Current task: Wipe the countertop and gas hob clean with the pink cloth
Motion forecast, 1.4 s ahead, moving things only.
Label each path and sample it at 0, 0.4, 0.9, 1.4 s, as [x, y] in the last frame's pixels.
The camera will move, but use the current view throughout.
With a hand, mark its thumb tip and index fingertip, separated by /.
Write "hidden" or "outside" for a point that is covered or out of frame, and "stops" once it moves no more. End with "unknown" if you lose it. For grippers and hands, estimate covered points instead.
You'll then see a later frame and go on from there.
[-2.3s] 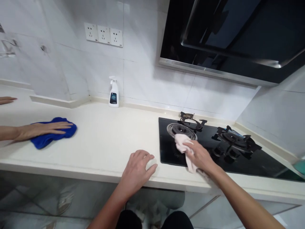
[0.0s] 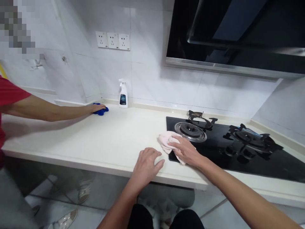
pink cloth: [171, 145] [206, 150] [167, 154] [158, 163]
left hand: [161, 160]/[162, 156] [161, 159]/[162, 156] [161, 154]/[159, 145] [167, 161]/[159, 148]
right hand: [175, 148]/[168, 144] [209, 152]/[202, 146] [162, 156]/[159, 149] [201, 154]/[196, 149]

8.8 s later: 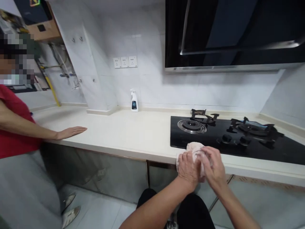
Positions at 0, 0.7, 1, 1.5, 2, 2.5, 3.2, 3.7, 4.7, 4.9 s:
pink cloth: [193, 159] [172, 152] [192, 156] [279, 168] [299, 161] [197, 147] [272, 148] [236, 146] [174, 151] [197, 151]
left hand: [200, 167]/[199, 154] [161, 140]/[160, 137] [162, 141]/[160, 142] [162, 141]/[160, 142] [163, 142]/[161, 142] [164, 142]/[161, 142] [163, 143]/[161, 142] [164, 143]/[162, 142] [159, 137]/[159, 138] [160, 138]/[160, 138]
right hand: [201, 154]/[200, 148] [162, 158]/[162, 145] [188, 161]/[190, 151] [277, 174]/[275, 165] [293, 154]/[302, 155] [196, 151]/[199, 146] [274, 151]/[278, 145] [233, 150]/[236, 149] [169, 151]/[168, 148] [194, 153]/[192, 151]

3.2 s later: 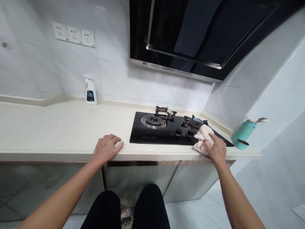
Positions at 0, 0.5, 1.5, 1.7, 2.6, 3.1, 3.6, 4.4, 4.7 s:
pink cloth: [204, 139] [184, 140] [133, 151] [154, 148] [131, 156] [188, 151] [217, 157] [128, 164] [129, 161]
left hand: [121, 143]/[120, 142] [122, 143]/[121, 142] [116, 137]/[118, 138] [118, 137]/[118, 137] [115, 136]/[117, 137] [116, 136]/[116, 141] [119, 137]/[118, 141] [121, 155]/[124, 143] [138, 168]/[143, 148]
right hand: [204, 141]/[207, 136] [182, 143]/[184, 142] [126, 151]/[126, 148] [151, 150]/[151, 148] [118, 162]/[116, 154] [185, 149]/[186, 147] [212, 151]/[215, 149] [127, 153]/[128, 150] [142, 144]/[139, 141]

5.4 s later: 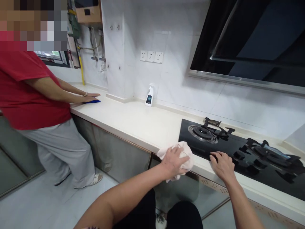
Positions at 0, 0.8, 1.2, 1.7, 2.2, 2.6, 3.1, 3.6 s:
pink cloth: [177, 159] [146, 142] [140, 137] [164, 125] [166, 150] [160, 130] [199, 144] [195, 148]
left hand: [186, 170]/[189, 158] [151, 137]/[153, 132] [145, 137]/[142, 129] [174, 126]/[169, 121] [168, 152]/[171, 143] [164, 130]/[163, 126] [209, 150]/[208, 140] [201, 157]/[202, 146]
right hand: [212, 155]/[211, 154] [210, 157]/[210, 155] [209, 160]/[208, 157] [209, 159]/[208, 157] [209, 158]/[208, 156] [209, 157]/[208, 155] [221, 152]/[220, 150] [228, 154]/[225, 152]

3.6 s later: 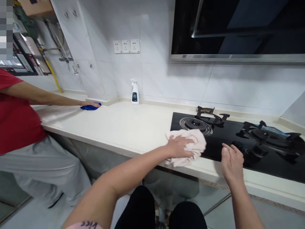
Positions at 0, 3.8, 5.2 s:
pink cloth: [187, 147] [144, 122] [98, 139]
left hand: [195, 158]/[195, 143] [151, 121]/[147, 116] [98, 150]/[99, 136]

